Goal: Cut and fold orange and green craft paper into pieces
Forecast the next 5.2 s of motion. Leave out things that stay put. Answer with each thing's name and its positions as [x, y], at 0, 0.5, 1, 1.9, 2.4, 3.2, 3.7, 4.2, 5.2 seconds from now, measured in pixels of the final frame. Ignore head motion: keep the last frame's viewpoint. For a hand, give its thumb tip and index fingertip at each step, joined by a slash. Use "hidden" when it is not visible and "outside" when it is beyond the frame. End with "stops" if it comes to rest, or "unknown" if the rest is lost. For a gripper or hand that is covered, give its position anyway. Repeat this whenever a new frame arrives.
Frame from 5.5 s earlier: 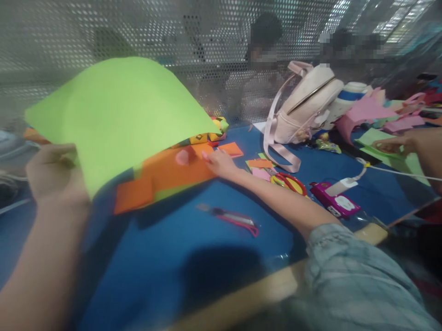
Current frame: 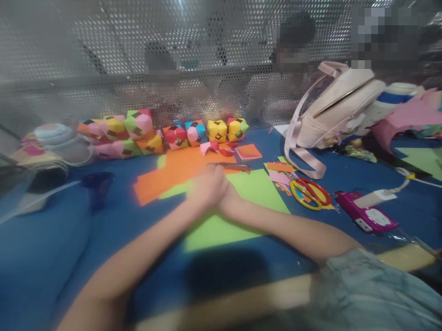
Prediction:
large lime green paper sheet: [231, 211] [229, 212] [227, 209] [237, 209] [242, 214] [239, 212] [244, 213] [248, 212] [249, 206]
left hand: [220, 176]/[220, 177] [210, 165]/[212, 163] [200, 180]/[203, 170] [201, 180]/[198, 184] [205, 182]/[205, 186] [203, 195]/[209, 179] [199, 209]/[199, 205] [193, 216]/[194, 211] [189, 202]/[190, 199]
right hand: [208, 188]/[198, 181] [218, 193]/[216, 185] [225, 187]/[226, 180] [226, 178]/[226, 180] [216, 178]/[216, 182] [220, 174]/[219, 176] [241, 207]/[236, 211] [250, 224]/[245, 226] [249, 218]/[244, 220]

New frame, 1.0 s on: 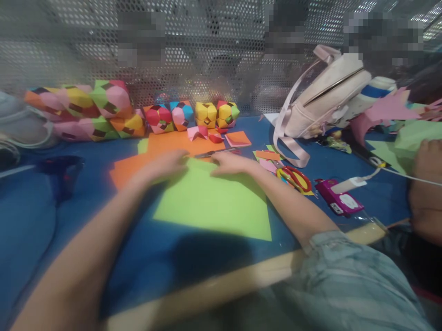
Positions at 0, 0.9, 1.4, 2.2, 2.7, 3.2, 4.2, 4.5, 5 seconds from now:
large lime green paper sheet: [214, 198] [224, 197] [229, 202] [226, 200] [231, 201] [235, 200] [236, 194] stops
left hand: [186, 167]/[189, 157] [187, 168]/[183, 172] [191, 170]/[191, 174] [189, 183]/[196, 167] [184, 198]/[185, 194] [178, 206]/[179, 200] [174, 191]/[175, 188] [176, 191]/[179, 189] [174, 192]/[178, 191]
right hand: [212, 175]/[214, 168] [214, 166]/[213, 169] [203, 166]/[202, 170] [207, 161]/[206, 164] [228, 195]/[223, 200] [237, 211]/[231, 213] [236, 205]/[231, 208] [238, 205]/[232, 208] [239, 205]/[235, 209]

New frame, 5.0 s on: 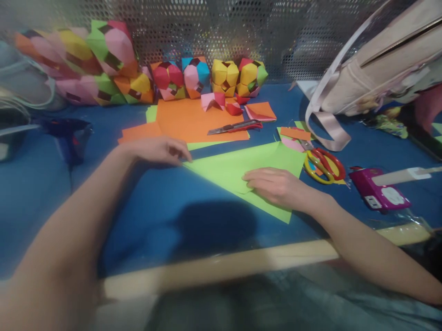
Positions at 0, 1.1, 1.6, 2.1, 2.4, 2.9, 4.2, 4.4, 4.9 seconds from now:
left hand: [183, 166]/[187, 165] [187, 164]/[184, 163] [187, 163]/[183, 161] [188, 162]/[182, 162] [188, 162]/[183, 162] [188, 163]/[183, 162] [213, 161]/[211, 160] [249, 204]/[246, 196] [248, 202]/[240, 201]
right hand: [254, 186]/[248, 190] [255, 190]/[249, 192] [255, 191]/[256, 196] [255, 192]/[258, 197] [255, 193]/[259, 198] [255, 194]/[258, 198] [246, 199]/[244, 191] [247, 199]/[244, 192] [214, 168]/[201, 157]

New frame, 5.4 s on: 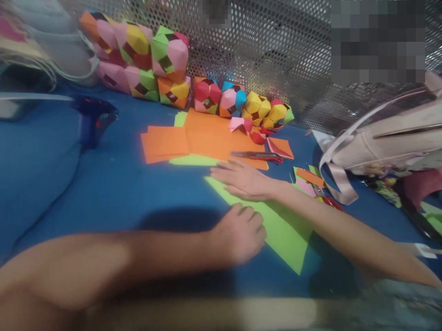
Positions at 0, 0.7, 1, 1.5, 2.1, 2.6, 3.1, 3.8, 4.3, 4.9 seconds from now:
left hand: [264, 242]/[255, 234] [263, 238]/[254, 233] [244, 218]/[235, 214] [230, 208]/[214, 193] [230, 208]/[216, 194] [232, 210]/[220, 194] [233, 209]/[220, 195] [231, 205]/[218, 193] [232, 202]/[219, 188] [230, 201]/[219, 187]
right hand: [224, 190]/[209, 176] [224, 189]/[208, 176] [223, 188]/[208, 175] [222, 188]/[207, 176] [221, 190]/[206, 177] [222, 192]/[206, 178] [217, 190]/[203, 178] [232, 197]/[219, 180] [236, 206]/[225, 184] [240, 219]/[231, 193]

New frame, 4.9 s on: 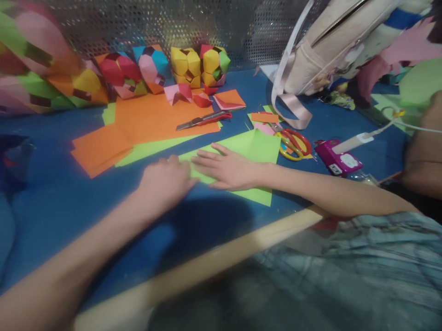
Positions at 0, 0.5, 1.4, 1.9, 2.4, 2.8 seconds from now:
left hand: [193, 178]/[179, 170] [211, 179]/[184, 170] [208, 179]/[183, 173] [202, 177]/[189, 167] [206, 178]/[186, 174] [206, 177]/[181, 177]
right hand: [207, 189]/[192, 170] [210, 193]/[195, 163] [239, 162]/[236, 134] [175, 179]/[161, 167] [181, 174]/[168, 161] [231, 157]/[226, 132]

